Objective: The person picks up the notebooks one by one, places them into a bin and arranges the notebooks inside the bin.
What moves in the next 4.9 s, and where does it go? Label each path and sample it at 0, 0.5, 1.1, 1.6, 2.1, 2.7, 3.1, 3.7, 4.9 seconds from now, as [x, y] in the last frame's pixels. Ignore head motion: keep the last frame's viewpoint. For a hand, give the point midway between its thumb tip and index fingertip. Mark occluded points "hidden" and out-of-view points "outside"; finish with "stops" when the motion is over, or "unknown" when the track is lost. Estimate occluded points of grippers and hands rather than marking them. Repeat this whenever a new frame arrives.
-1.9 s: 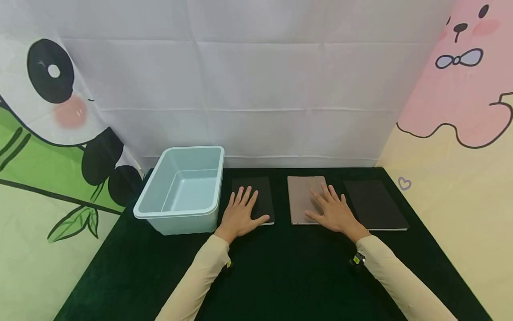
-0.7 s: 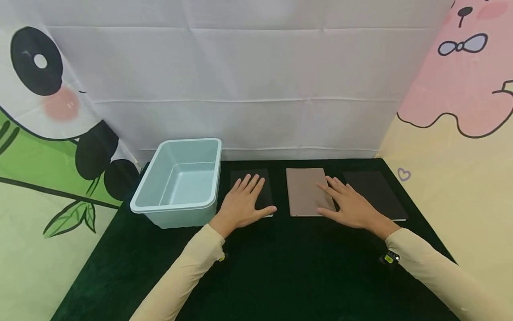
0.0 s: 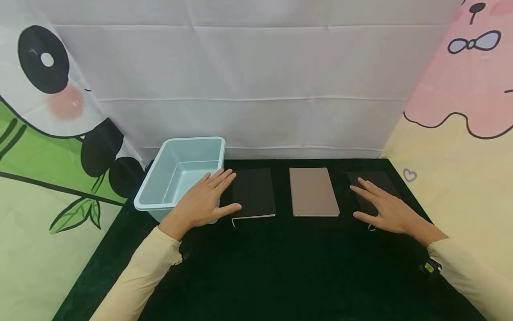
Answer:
left hand: [230, 191] [182, 198] [154, 208] [150, 208] stops
right hand: [346, 201] [362, 205] [369, 208] [373, 208] [381, 204] [386, 207] [387, 209] [385, 208] [381, 206]

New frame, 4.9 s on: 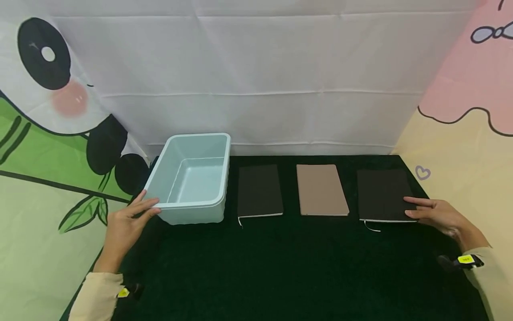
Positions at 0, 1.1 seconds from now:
black notebook: [386, 194] [330, 156]
right hand: [393, 205] [349, 166]

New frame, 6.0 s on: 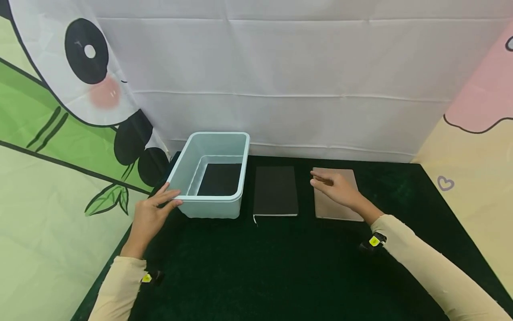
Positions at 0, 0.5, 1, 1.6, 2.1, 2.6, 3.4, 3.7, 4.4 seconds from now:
tan notebook: [336, 197] [336, 197] [336, 197] [336, 197] [336, 192] [336, 194] [334, 190] [332, 186] [315, 160]

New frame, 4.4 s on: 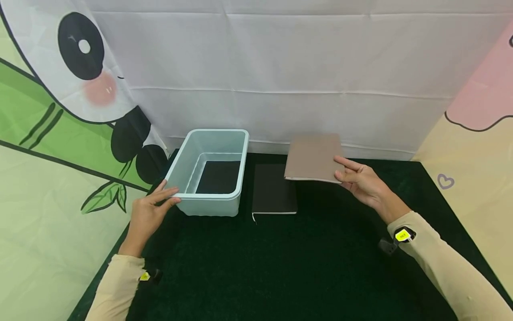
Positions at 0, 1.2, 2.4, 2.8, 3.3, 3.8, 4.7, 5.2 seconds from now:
tan notebook: [314, 158] [237, 146] [210, 155] [212, 162] [215, 167] [217, 177] stops
right hand: [326, 164] [249, 148] [211, 153] [209, 156] [207, 162] [219, 156] [269, 178] [280, 193]

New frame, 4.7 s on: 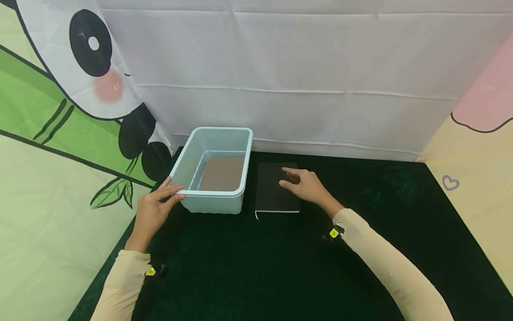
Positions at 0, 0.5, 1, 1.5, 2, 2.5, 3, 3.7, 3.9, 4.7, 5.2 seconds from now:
black notebook: [277, 187] [277, 187] [277, 187] [277, 187] [277, 187] [277, 187] [275, 186] [275, 186] [275, 188] [283, 181] [286, 168]
right hand: [274, 176] [284, 190] [284, 196] [282, 198] [280, 200] [281, 199] [282, 198] [283, 198] [281, 197] [292, 188] [296, 177]

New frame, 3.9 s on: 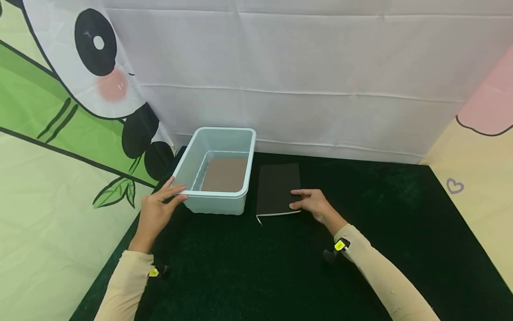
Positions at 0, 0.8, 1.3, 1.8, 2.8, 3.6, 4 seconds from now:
black notebook: [279, 189] [287, 183] [290, 171] [277, 153] [224, 144] [214, 152] [217, 159]
right hand: [284, 198] [295, 189] [299, 179] [290, 161] [236, 150] [221, 152] [217, 156]

